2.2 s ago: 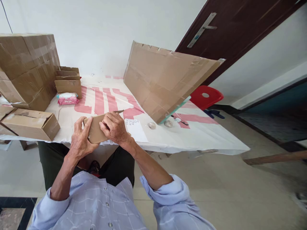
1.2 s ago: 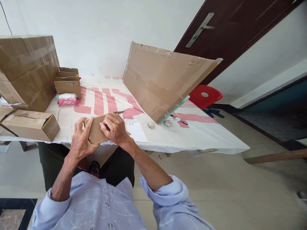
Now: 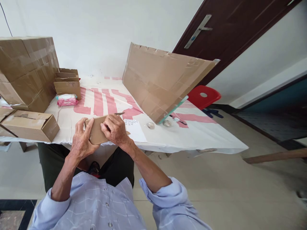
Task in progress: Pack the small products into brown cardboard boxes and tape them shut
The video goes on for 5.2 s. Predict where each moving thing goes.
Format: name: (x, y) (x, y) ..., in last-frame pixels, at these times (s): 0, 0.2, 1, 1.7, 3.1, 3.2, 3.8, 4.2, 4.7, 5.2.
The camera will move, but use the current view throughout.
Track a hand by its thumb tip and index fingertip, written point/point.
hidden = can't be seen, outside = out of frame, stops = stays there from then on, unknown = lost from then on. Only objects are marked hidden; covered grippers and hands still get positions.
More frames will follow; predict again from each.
open brown cardboard box: (99, 130) (99, 130) (101, 130) (101, 131) (80, 101) (86, 107) (100, 128) (100, 129) (100, 129) (98, 127)
small white sticker: hidden hidden hidden hidden (63, 103) (77, 109) (104, 127) (104, 129) (104, 127) (104, 125)
left hand: (96, 141)/(94, 119) (96, 141)/(95, 119) (97, 141)/(97, 120) (98, 141)/(98, 120) (77, 124)/(53, 103) (84, 131)/(63, 107) (97, 142)/(90, 118) (97, 143)/(91, 119) (96, 142)/(91, 119) (98, 139)/(91, 116)
right hand: (102, 122)/(104, 128) (103, 123)/(104, 128) (105, 123)/(106, 129) (106, 123)/(108, 130) (117, 94)/(115, 94) (114, 97)/(113, 98) (107, 125)/(104, 126) (104, 126)/(104, 129) (103, 124)/(103, 127) (104, 120)/(105, 123)

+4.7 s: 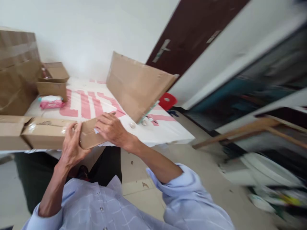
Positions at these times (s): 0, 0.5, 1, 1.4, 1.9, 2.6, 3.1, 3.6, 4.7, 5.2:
right hand: (95, 127)/(95, 130) (96, 123)/(96, 126) (99, 125)/(99, 127) (98, 127)/(99, 131) (100, 126)/(101, 130) (99, 128)/(100, 132) (100, 128)/(101, 132) (100, 129)/(100, 131) (100, 129)/(101, 133) (100, 131)/(99, 132)

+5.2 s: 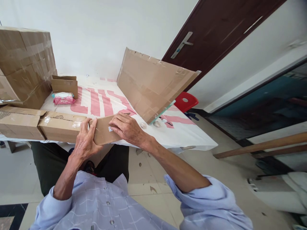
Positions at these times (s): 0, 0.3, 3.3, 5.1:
open brown cardboard box: (106, 130) (107, 130) (88, 102) (133, 105)
taped brown cardboard box with black print: (61, 127) (61, 127) hidden (67, 127)
left hand: (101, 142)/(98, 119) (100, 142)/(98, 119) (80, 125)/(60, 105) (76, 127)/(76, 120)
right hand: (111, 127)/(110, 128) (111, 125)/(112, 130) (132, 123)/(130, 122) (129, 121)/(136, 113)

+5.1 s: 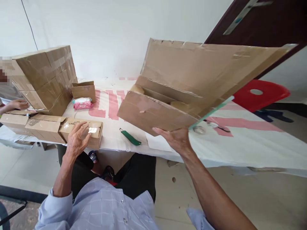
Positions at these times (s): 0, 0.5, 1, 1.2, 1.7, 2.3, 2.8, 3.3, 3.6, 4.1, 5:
open brown cardboard box: (156, 110) (95, 107) (84, 105) stops
taped brown cardboard box with black print: (82, 133) (83, 131) (84, 131) (85, 130) (101, 133) (103, 136) (105, 137) (106, 137) (102, 137) (102, 136) (100, 138)
green utility knife: (130, 137) (130, 137) (130, 137) (130, 137) (129, 139) (131, 122) (102, 131) (105, 132) (131, 120) (130, 135) (130, 135)
left hand: (90, 133)/(91, 126) (90, 135)/(92, 132) (90, 136)/(93, 131) (79, 134)/(74, 127) (84, 136)/(77, 128) (91, 144)/(83, 132) (96, 151)/(86, 132) (96, 152)/(88, 135) (92, 152)/(85, 136) (91, 152)/(82, 138) (90, 145)/(83, 134)
right hand: (151, 127)/(162, 116) (103, 118)/(111, 100) (91, 114)/(96, 100) (98, 113)/(102, 110) (120, 125)/(120, 123) (132, 125)/(132, 126) (106, 132)/(103, 134) (112, 132)/(111, 133) (135, 121)/(135, 121) (123, 127)/(121, 123) (115, 136)/(119, 134)

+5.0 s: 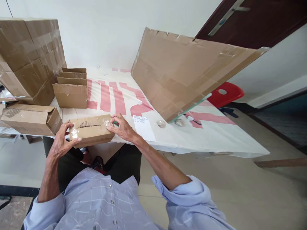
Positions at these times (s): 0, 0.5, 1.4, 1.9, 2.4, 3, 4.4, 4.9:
taped brown cardboard box with black print: (92, 130) (90, 131) (90, 132) (91, 132) (90, 129) (93, 127) (88, 122) (91, 120)
left hand: (81, 138)/(73, 126) (81, 142)/(69, 128) (79, 138)/(76, 127) (80, 137)/(80, 132) (80, 128)/(79, 127) (81, 125)/(79, 123) (101, 112)/(100, 115) (101, 117)/(99, 113)
right hand: (107, 128)/(111, 126) (108, 130)/(110, 128) (105, 129)/(104, 128) (112, 133)/(107, 134) (110, 125)/(103, 126) (109, 125)/(105, 128) (130, 131)/(126, 131) (166, 118)/(164, 116)

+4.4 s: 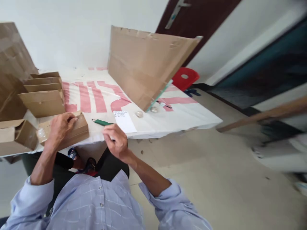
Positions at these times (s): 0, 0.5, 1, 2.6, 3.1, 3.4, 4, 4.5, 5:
taped brown cardboard box with black print: (65, 131) (65, 129) (66, 130) (62, 132) (69, 137) (76, 136) (78, 134) (77, 133) (76, 136)
colorful foil product packet: hidden hidden (67, 134) (67, 134) (67, 134) (67, 134) (67, 138) (67, 136) (67, 121)
left hand: (76, 119)/(77, 121) (76, 124)/(76, 120) (56, 146)/(60, 145) (55, 144)/(49, 129) (59, 152)/(52, 127) (68, 155)/(55, 125) (67, 142)/(59, 126) (70, 144)/(59, 125) (64, 130)/(50, 109)
right hand: (106, 132)/(102, 133) (141, 111)/(139, 110) (141, 114)/(139, 112) (138, 112)/(137, 112) (140, 116)/(138, 113) (105, 115)/(102, 115) (80, 129)/(82, 133) (81, 132)/(82, 136) (79, 110)/(85, 110)

